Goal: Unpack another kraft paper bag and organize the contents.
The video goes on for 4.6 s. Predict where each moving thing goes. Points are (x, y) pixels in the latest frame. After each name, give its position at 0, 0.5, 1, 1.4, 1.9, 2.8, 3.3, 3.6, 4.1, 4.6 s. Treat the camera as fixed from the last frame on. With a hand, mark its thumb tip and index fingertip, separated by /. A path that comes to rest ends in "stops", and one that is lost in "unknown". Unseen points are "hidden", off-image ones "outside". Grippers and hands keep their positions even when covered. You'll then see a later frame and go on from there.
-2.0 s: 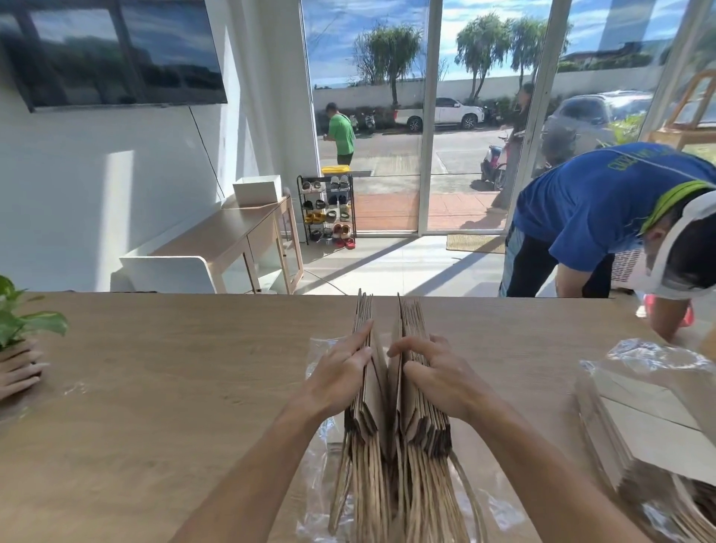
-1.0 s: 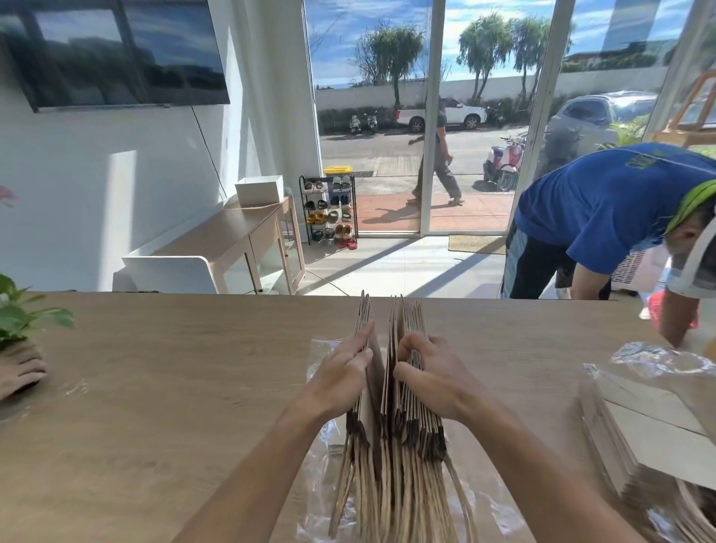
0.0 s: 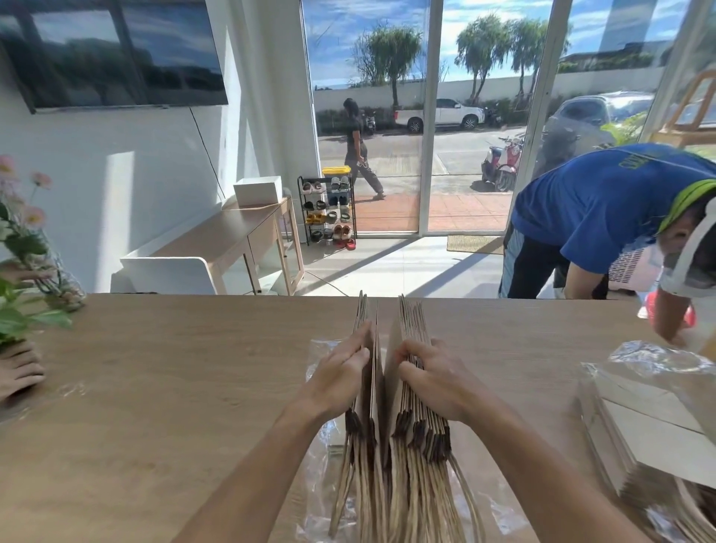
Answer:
stack of kraft paper bags: (397, 392) (397, 391) (396, 392) (392, 392) (386, 392) (388, 387) (386, 383) (386, 382) (384, 382) (394, 382)
left hand: (363, 347)/(371, 317) (363, 347)/(372, 316) (359, 345)/(365, 315) (357, 343)/(364, 315) (348, 346)/(356, 315) (352, 356)/(357, 313) (356, 355)/(358, 310) (350, 347)/(352, 314) (356, 367)/(374, 351) (371, 364)/(417, 295)
right hand: (396, 367)/(390, 368) (373, 372)/(396, 370) (391, 367)/(382, 364) (362, 375)/(387, 369) (377, 376)/(374, 335) (374, 361)/(376, 336) (346, 389)/(370, 335) (367, 377)/(372, 338) (344, 374)/(381, 319) (361, 371)/(414, 337)

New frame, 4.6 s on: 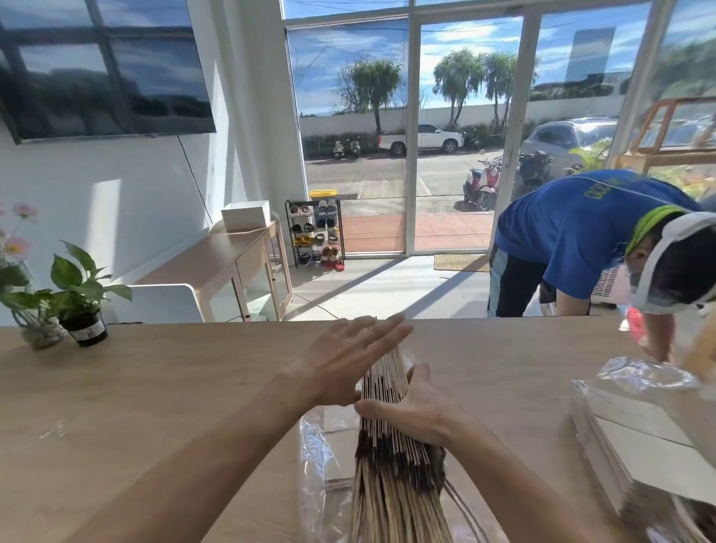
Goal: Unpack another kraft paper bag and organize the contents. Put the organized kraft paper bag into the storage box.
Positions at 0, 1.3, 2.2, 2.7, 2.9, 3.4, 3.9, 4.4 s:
stack of kraft paper bags: (392, 409) (414, 429) (422, 443) (417, 443) (420, 438) (517, 430) outside hidden
left hand: (367, 391)/(411, 320) (372, 439)/(368, 416) (367, 422)/(356, 404) (368, 423)/(353, 406) (368, 410)/(357, 409) (456, 361)/(441, 369) outside unknown
right hand: (358, 399)/(409, 361) (482, 454)/(458, 378) (477, 420)/(465, 391) (469, 420)/(457, 394) (471, 414)/(460, 388) (601, 398)/(573, 375) outside unknown

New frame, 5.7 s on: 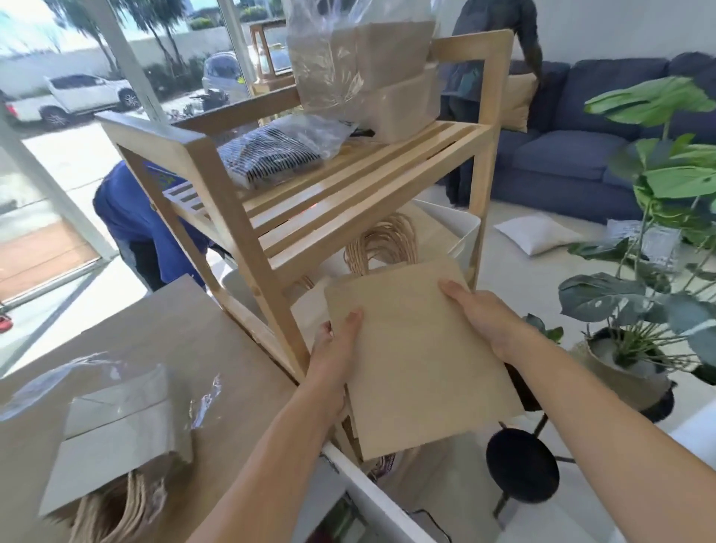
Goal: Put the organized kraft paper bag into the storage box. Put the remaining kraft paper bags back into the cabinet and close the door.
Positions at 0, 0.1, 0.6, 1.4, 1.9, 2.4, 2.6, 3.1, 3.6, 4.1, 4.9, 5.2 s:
stack of kraft paper bags: (416, 349) (411, 336) (379, 289) (336, 299) (323, 299) (323, 297) (317, 302) stops
left hand: (358, 308)/(352, 319) (351, 301)/(350, 321) (313, 265)/(318, 284) (315, 282)/(253, 302) (337, 325)/(309, 307) (338, 332)/(317, 312) (344, 305)/(327, 293) (379, 365)/(351, 324) (315, 405)/(321, 392) (70, 508)/(89, 500) (30, 464)/(58, 466) (71, 447)/(96, 461)
right hand: (437, 278)/(435, 302) (428, 269)/(426, 288) (372, 228)/(370, 237) (333, 254)/(336, 264) (350, 282)/(339, 257) (364, 297)/(353, 289) (366, 282)/(362, 285) (391, 310)/(388, 296) (385, 361)/(386, 353) (273, 433)/(285, 461) (118, 403)/(170, 409) (131, 413)/(174, 412)

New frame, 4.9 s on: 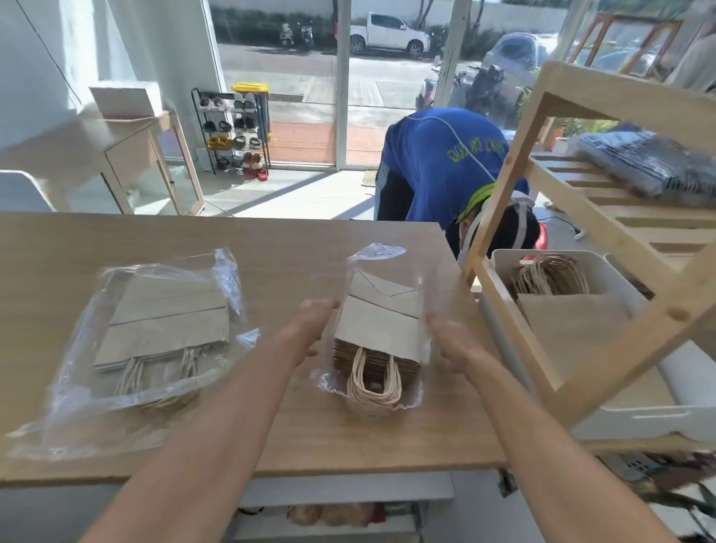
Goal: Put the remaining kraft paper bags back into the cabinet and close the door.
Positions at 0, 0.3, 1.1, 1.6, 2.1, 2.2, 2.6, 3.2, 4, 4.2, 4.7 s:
small plastic-wrapped pack of paper bags: (379, 325) (379, 324) (344, 396) (394, 535) outside outside (412, 526) (398, 462) stops
left hand: (342, 298)/(340, 309) (356, 304)/(359, 324) (318, 385)/(315, 405) (365, 529)/(364, 518) outside outside (404, 511)/(390, 497) (384, 436)/(382, 434) (369, 439)/(376, 444) (365, 428)/(361, 426) (358, 483)/(359, 478)
right hand: (419, 302)/(422, 330) (404, 312)/(411, 330) (372, 399)/(391, 391) outside outside outside (440, 527)/(442, 518) (417, 440)/(412, 444) (430, 441)/(432, 447) (442, 453)/(442, 454) (445, 499)/(440, 494)

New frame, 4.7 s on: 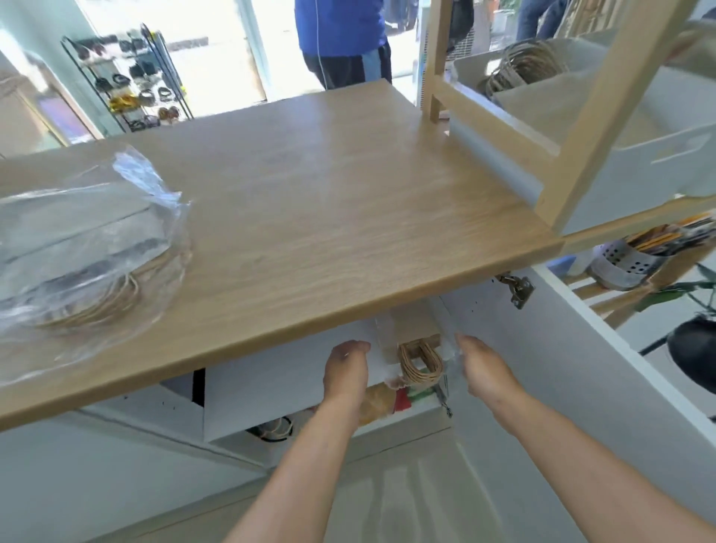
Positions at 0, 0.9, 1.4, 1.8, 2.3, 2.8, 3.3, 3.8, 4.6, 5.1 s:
large plastic-wrapped pack of paper bags: (73, 252) (73, 252) (75, 245) (113, 265) (97, 257) (148, 312) (417, 419) (446, 532) (300, 421) (296, 403)
left hand: (365, 347)/(365, 343) outside outside (14, 263)/(10, 284) (2, 248)/outside outside (304, 401)/(274, 307) (347, 515)/(323, 420) (242, 417)/(213, 384) unknown
right hand: (461, 332)/(454, 337) (105, 150)/(202, 190) (111, 171)/(158, 175) (119, 209)/(150, 218) (140, 224)/(125, 215) (212, 245)/(276, 207) (526, 382)/(535, 373) (537, 503)/(576, 519) (338, 382)/(351, 355) unknown

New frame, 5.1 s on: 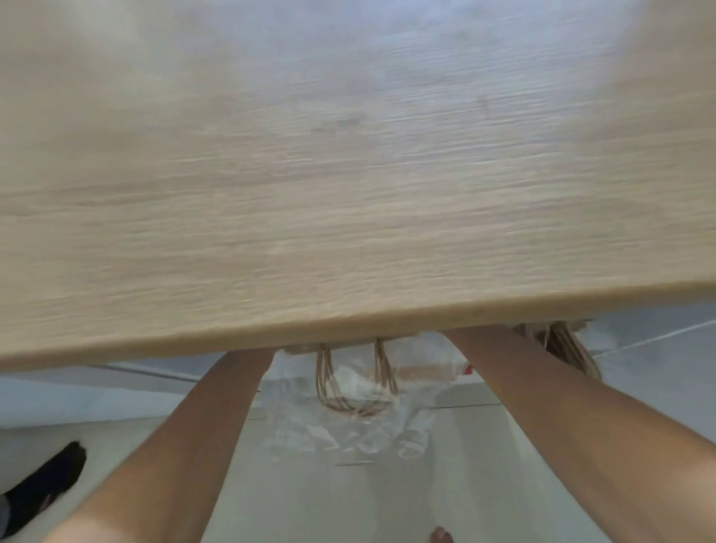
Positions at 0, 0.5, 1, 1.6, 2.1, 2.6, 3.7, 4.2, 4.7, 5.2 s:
large plastic-wrapped pack of paper bags: (355, 363) (349, 341) (349, 325) (343, 323) (340, 316) stops
white cabinet door: (666, 369) (666, 369) (666, 369) (666, 369) (666, 369) (666, 369) outside (532, 497) (499, 418) (498, 367)

